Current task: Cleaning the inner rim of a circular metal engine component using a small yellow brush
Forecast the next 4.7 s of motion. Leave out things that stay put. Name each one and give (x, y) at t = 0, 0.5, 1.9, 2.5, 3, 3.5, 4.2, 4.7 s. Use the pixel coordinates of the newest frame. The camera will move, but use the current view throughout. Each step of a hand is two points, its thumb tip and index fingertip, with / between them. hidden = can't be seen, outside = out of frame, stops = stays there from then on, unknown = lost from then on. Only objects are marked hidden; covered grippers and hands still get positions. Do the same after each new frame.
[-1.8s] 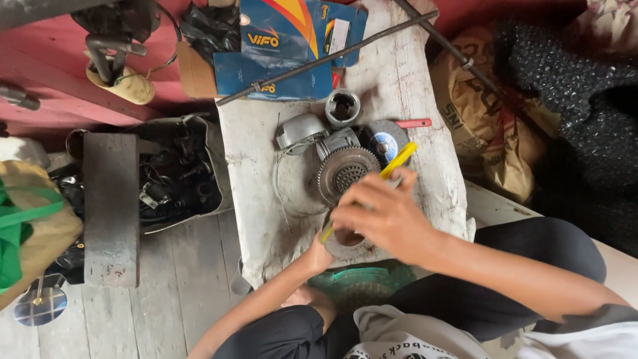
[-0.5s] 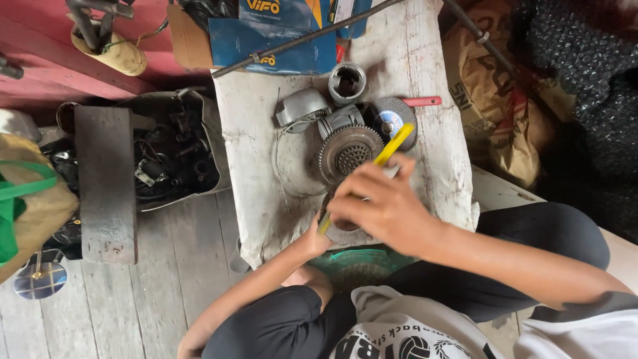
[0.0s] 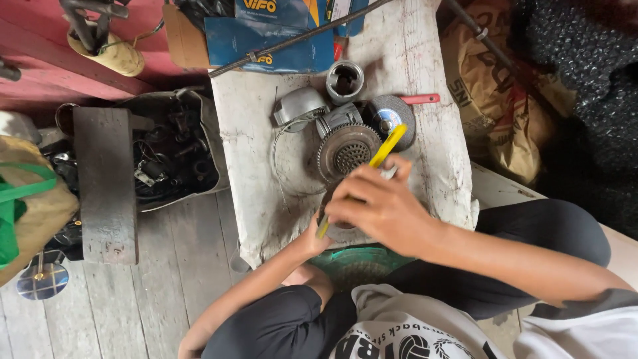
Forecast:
small yellow brush: (363, 179) (371, 161) (360, 185) (376, 156) (364, 178) (363, 178) (368, 173) (377, 164)
right hand: (324, 207)/(336, 214) (329, 190)/(335, 190) (320, 208)/(335, 217) (332, 183)/(342, 185) (325, 204)/(335, 213) (321, 208)/(334, 209) (323, 203)/(335, 200) (332, 195)/(342, 194)

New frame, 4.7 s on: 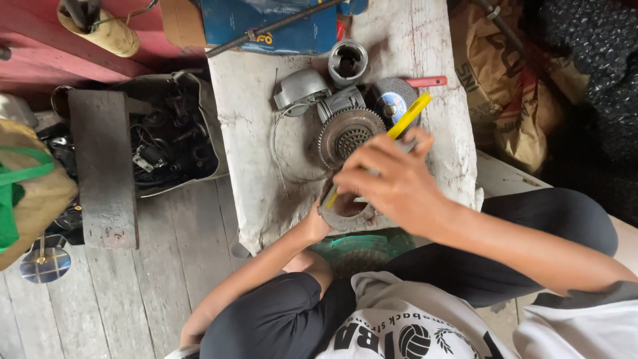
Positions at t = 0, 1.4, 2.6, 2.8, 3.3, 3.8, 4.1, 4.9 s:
small yellow brush: (378, 150) (373, 148) (371, 155) (383, 146) (397, 145) (390, 144) (396, 156) (408, 138)
right hand: (330, 181)/(341, 181) (348, 170)/(359, 175) (355, 166)/(347, 184) (362, 154)/(349, 169) (378, 148)/(350, 154) (369, 162)/(349, 170) (361, 177)/(349, 169) (410, 150)/(387, 139)

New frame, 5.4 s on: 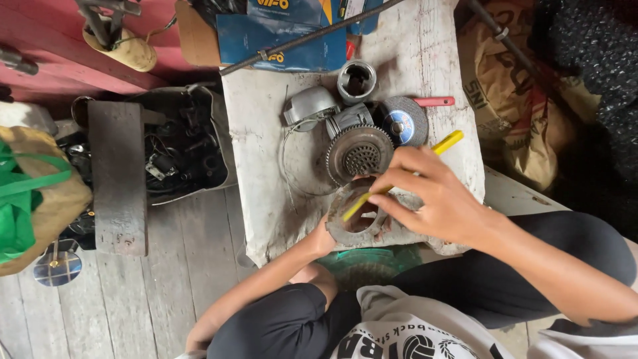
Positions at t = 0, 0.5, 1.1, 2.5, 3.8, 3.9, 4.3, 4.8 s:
small yellow brush: (403, 176) (381, 186) (390, 175) (392, 182) (387, 190) (375, 207) (371, 211) (391, 183)
left hand: (374, 209)/(389, 190) (370, 206)/(386, 189) (368, 204)/(386, 189) (362, 194)/(384, 188) (352, 187)/(374, 188) stops
right hand: (376, 200)/(369, 190) (355, 204)/(366, 211) (359, 192)/(371, 205) (359, 197)/(372, 207) (357, 203)/(368, 213) (347, 214)/(361, 227) (348, 218)/(360, 228) (361, 197)/(371, 208)

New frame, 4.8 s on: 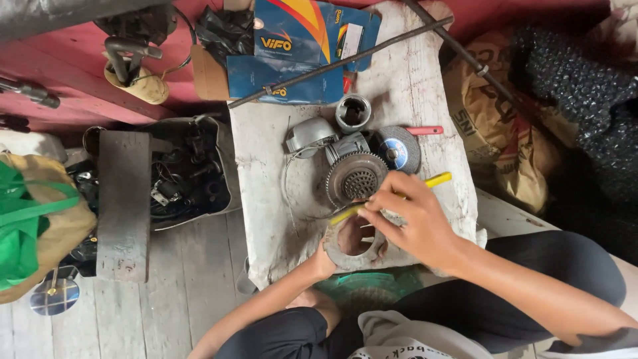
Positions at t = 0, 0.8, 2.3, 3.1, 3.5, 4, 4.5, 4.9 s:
small yellow brush: (390, 197) (388, 203) (392, 201) (393, 198) (391, 201) (383, 217) (388, 211) (392, 207)
left hand: (352, 202)/(373, 209) (358, 221)/(370, 213) (376, 217)/(382, 211) (376, 223)/(384, 212) (376, 226)/(385, 212) (374, 230)/(384, 212) (373, 233)/(384, 212) (372, 237)/(385, 214)
right hand: (362, 210)/(372, 220) (361, 213)/(371, 222) (364, 210)/(374, 220) (365, 207)/(375, 217) (364, 210)/(372, 220) (359, 223)/(371, 234) (360, 219)/(373, 230) (366, 212)/(378, 224)

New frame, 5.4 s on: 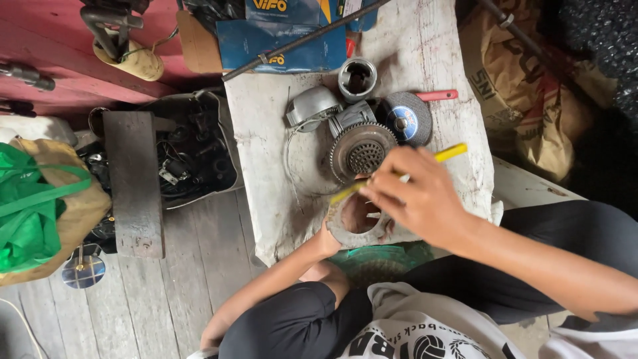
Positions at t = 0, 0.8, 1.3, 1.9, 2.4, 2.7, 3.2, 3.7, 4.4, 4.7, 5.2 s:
small yellow brush: (399, 175) (385, 191) (393, 178) (380, 197) (387, 185) (382, 193) (392, 178) (387, 187) (389, 182) (392, 176) (379, 197)
left hand: (369, 211)/(377, 187) (372, 220)/(377, 191) (355, 177)/(380, 184) (372, 219)/(379, 192) (373, 218)/(380, 192) (375, 217)/(382, 191) (370, 214)/(381, 195) (378, 226)/(384, 203) (369, 217)/(374, 189) (366, 214)/(373, 189) (359, 208)/(371, 188)
right hand: (365, 184)/(379, 195) (357, 196)/(374, 210) (360, 186)/(374, 196) (350, 200)/(366, 215) (359, 191)/(373, 204) (355, 198)/(372, 213) (361, 188)/(375, 201) (359, 198)/(370, 212) (358, 193)/(370, 204) (363, 186)/(372, 197) (352, 203)/(368, 217)

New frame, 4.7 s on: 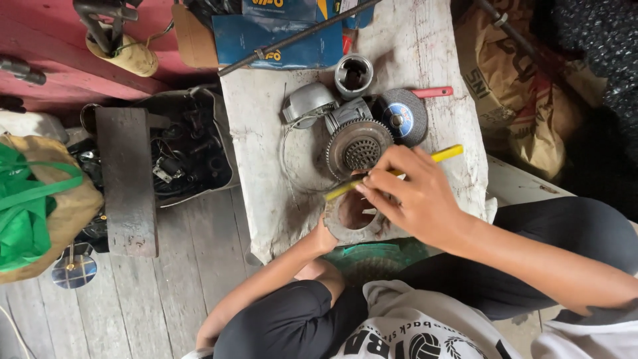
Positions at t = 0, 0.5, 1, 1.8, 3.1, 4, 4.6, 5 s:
small yellow brush: (393, 174) (380, 195) (387, 188) (395, 175) (383, 193) (391, 179) (385, 191) (384, 191)
left hand: (365, 212)/(373, 186) (358, 206)/(370, 185) (350, 200)/(368, 185) (364, 204)/(374, 187) (369, 206)/(373, 175) (374, 210)/(375, 172) (371, 214)/(369, 171) (372, 214)/(368, 167)
right hand: (363, 183)/(373, 195) (353, 200)/(368, 215) (360, 197)/(371, 208) (363, 185)/(375, 198) (358, 199)/(368, 211) (360, 190)/(372, 198) (356, 197)/(368, 207) (356, 199)/(366, 209)

